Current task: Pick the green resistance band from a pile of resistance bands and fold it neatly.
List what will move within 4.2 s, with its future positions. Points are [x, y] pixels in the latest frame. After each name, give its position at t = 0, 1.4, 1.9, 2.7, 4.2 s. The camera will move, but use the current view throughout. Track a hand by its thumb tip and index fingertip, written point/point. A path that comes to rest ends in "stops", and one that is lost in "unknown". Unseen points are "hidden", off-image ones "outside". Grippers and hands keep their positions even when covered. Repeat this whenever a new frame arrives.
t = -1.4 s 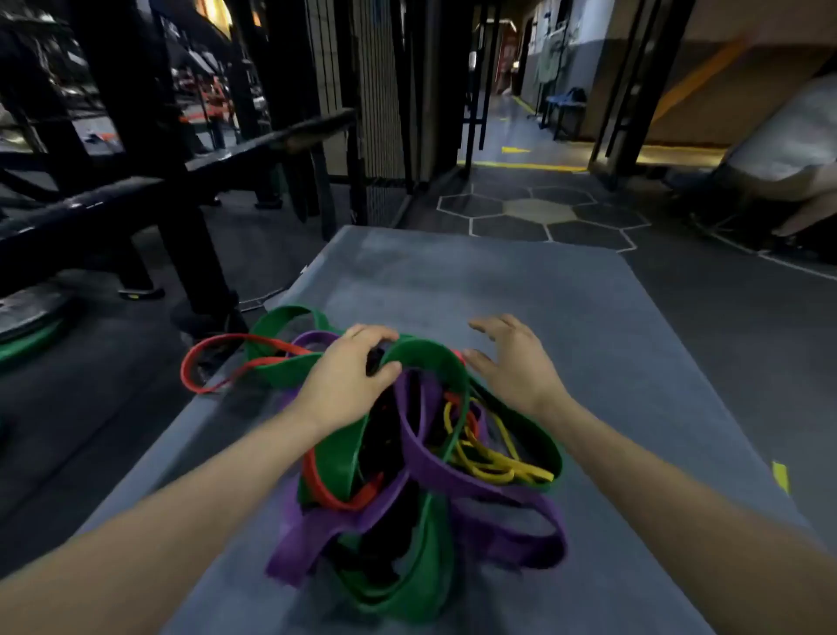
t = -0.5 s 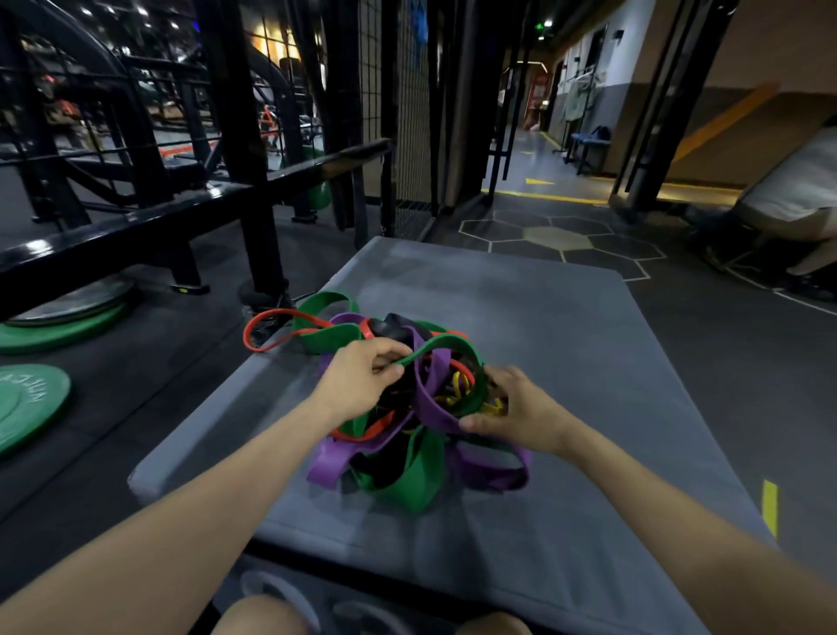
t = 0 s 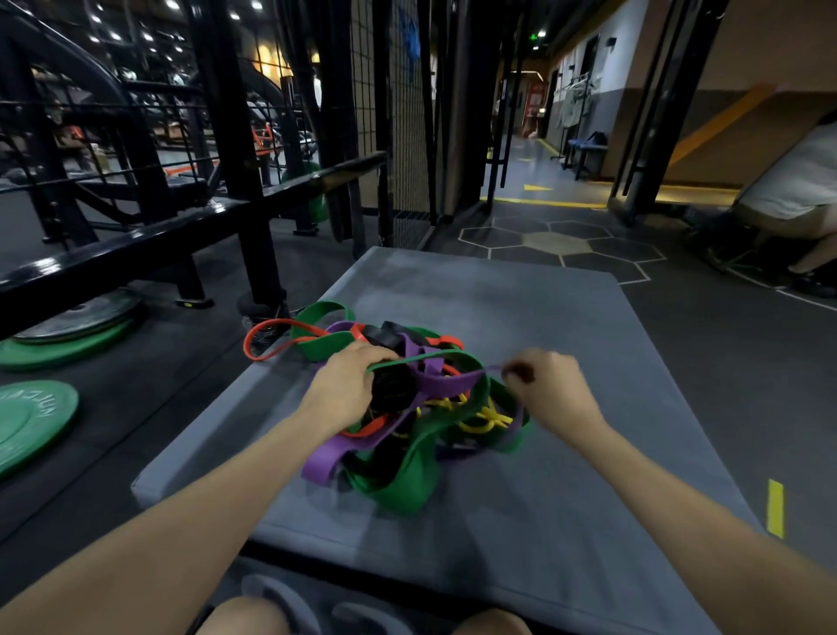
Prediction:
wide green resistance band: [421, 426] [389, 301] [334, 358] [382, 406] [401, 389]
tangled bunch of purple, red, yellow and black resistance bands: [399, 406] [396, 383] [389, 408] [407, 393] [394, 395]
left hand: [365, 373]/[393, 353] [360, 290]/[379, 250] [297, 280]/[338, 281] [389, 365]/[387, 357] [394, 317]/[389, 316]
right hand: [507, 374]/[505, 374] [492, 306]/[516, 327] [393, 326]/[407, 274] [504, 349]/[497, 319] [482, 327]/[457, 318]

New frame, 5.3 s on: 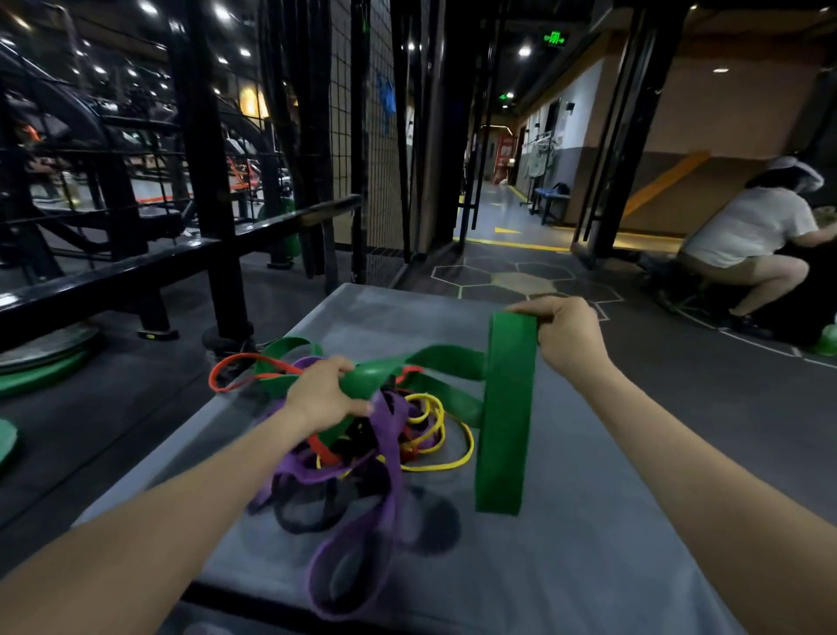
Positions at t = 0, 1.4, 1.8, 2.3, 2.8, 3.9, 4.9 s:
wide green resistance band: [484, 386] [496, 477] [502, 467] [502, 452] [495, 468] [503, 459] [478, 450]
left hand: [376, 409]/[352, 371] [378, 403]/[384, 382] [364, 388]/[364, 377] [358, 293]/[356, 295] [430, 320]/[437, 327] [367, 291]/[369, 298] [398, 369]/[388, 324]
right hand: [541, 329]/[510, 309] [529, 349]/[542, 342] [551, 357]/[562, 350] [542, 341]/[560, 335] [440, 317]/[448, 301] [535, 306]/[546, 334] [406, 322]/[423, 330]

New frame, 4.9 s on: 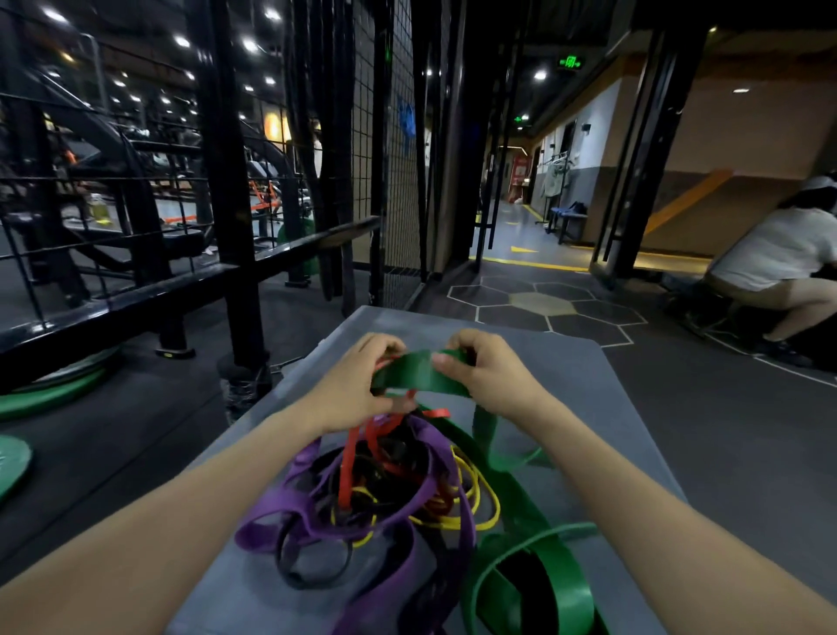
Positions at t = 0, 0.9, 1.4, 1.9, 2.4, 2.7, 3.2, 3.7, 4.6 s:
wide green resistance band: [513, 504] [511, 511] [531, 510] [521, 512] [529, 515] [551, 517] [535, 549] [532, 546] [555, 506]
tangled bunch of purple, red, yellow and black resistance bands: [373, 498] [370, 496] [386, 487] [375, 488] [385, 497] [406, 487] [372, 497] [373, 507] [361, 490]
left hand: [420, 407]/[407, 355] [360, 398]/[355, 371] [352, 333]/[361, 337] [317, 379]/[301, 379] [418, 407]/[419, 396] [424, 401]/[417, 388] [484, 490]/[450, 428] [471, 529]/[448, 442] [398, 464]/[426, 434]
right hand: [429, 356]/[448, 365] [490, 356]/[503, 369] [530, 372]/[540, 387] [534, 367]/[544, 381] [593, 341]/[606, 343] [624, 405]/[642, 422] [514, 510]/[547, 489] [589, 473]/[596, 458] [596, 427]/[595, 413]

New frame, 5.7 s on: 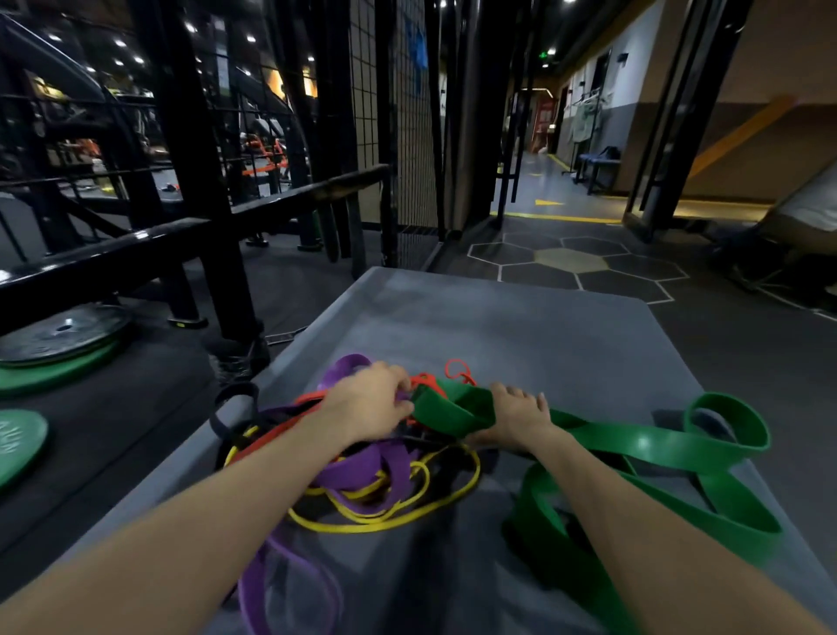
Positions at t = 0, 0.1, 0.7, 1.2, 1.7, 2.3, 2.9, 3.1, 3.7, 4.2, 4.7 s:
wide green resistance band: [615, 478] [621, 469] [592, 468] [614, 501] [624, 512] [613, 510] [635, 515] [637, 521] [660, 516] [638, 524] [645, 527]
tangled bunch of purple, red, yellow and black resistance bands: [333, 471] [334, 470] [352, 463] [361, 458] [372, 472] [372, 464] [394, 484] [393, 486] [418, 484] [356, 490] [356, 482]
left hand: [413, 395]/[407, 387] [413, 401]/[410, 391] [450, 367]/[437, 381] [415, 304]/[424, 327] [413, 266]/[415, 303] [390, 349]/[377, 376] [458, 355]/[463, 352] [491, 392]/[486, 362] [489, 394]/[451, 396] [426, 343]/[401, 381] [334, 278]/[324, 319]
right hand: [462, 436]/[493, 387] [468, 425]/[495, 392] [508, 324]/[527, 351] [526, 319]/[526, 341] [535, 345]/[543, 373] [540, 332]/[537, 345] [588, 385]/[615, 412] [591, 391]/[620, 418] [601, 387]/[611, 393] [565, 394]/[563, 393] [567, 399]/[565, 391]

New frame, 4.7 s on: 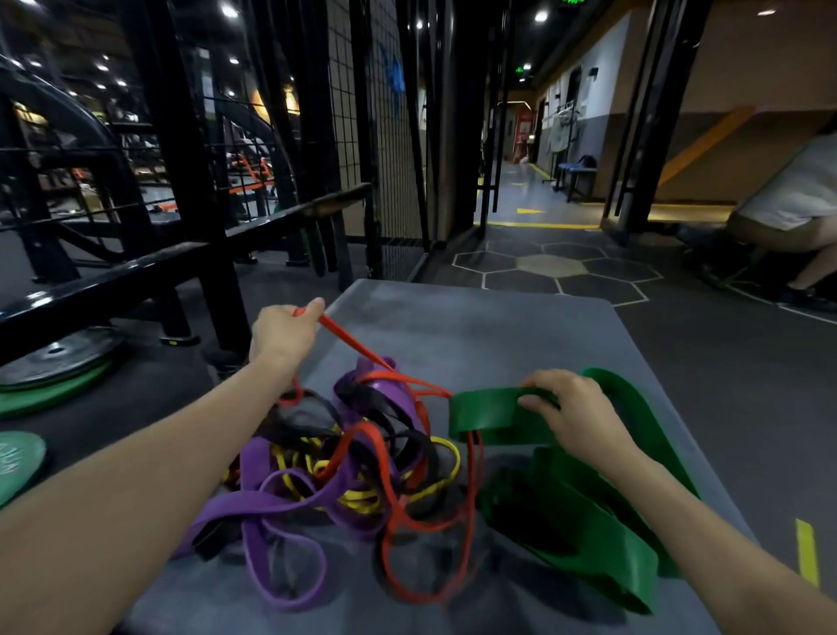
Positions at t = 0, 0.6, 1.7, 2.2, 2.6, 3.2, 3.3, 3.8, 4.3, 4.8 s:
wide green resistance band: [575, 495] [585, 466] [585, 466] [585, 466] [585, 466] [585, 466] [585, 466] [574, 492] [586, 490] [570, 487]
tangled bunch of purple, red, yellow and black resistance bands: [340, 478] [365, 478] [372, 476] [366, 483] [367, 478] [369, 472] [363, 473] [341, 485] [352, 483] [306, 480]
left hand: [318, 298]/[309, 334] [397, 355]/[378, 370] [406, 340]/[397, 362] [425, 372]/[419, 380] [412, 360]/[403, 364] [439, 372]/[428, 368] [423, 375]/[411, 361] [284, 407]/[297, 393] [331, 381]/[340, 368] [496, 420]/[474, 421]
right hand: [522, 396]/[522, 390] [457, 385]/[450, 377] [450, 369]/[442, 362] [452, 377]/[445, 370] [454, 376]/[452, 371] [458, 363]/[461, 362] [430, 363]/[431, 360] [492, 424]/[523, 425] [502, 425]/[516, 419] [530, 370]/[531, 369]

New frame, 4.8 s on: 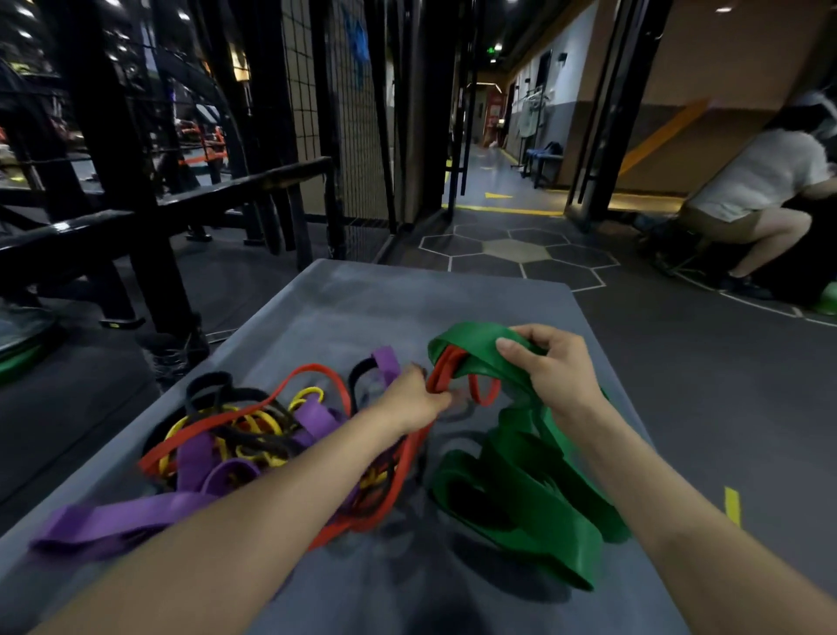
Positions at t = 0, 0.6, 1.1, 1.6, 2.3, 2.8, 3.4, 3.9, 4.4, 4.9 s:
wide green resistance band: [530, 458] [543, 450] [549, 451] [579, 436] [579, 436] [579, 436] [516, 434] [524, 448] [512, 448] [521, 446]
tangled bunch of purple, red, yellow and black resistance bands: [262, 458] [312, 458] [319, 444] [323, 450] [256, 432] [247, 452] [189, 431] stops
left hand: [458, 393]/[436, 395] [451, 308]/[442, 343] [356, 305]/[346, 331] [288, 427]/[196, 405] [179, 389]/[162, 393] [194, 395]/[120, 371] [362, 412]/[353, 383] [514, 427]/[499, 392] [474, 391]/[463, 391] [445, 353]/[446, 343]
right hand: [493, 342]/[494, 340] [507, 328]/[507, 339] [534, 338]/[546, 340] [381, 390]/[434, 377] [229, 384]/[225, 377] [281, 385]/[297, 388] [421, 401]/[426, 382] [585, 445]/[593, 424] [549, 414]/[560, 416] [547, 343]/[560, 349]

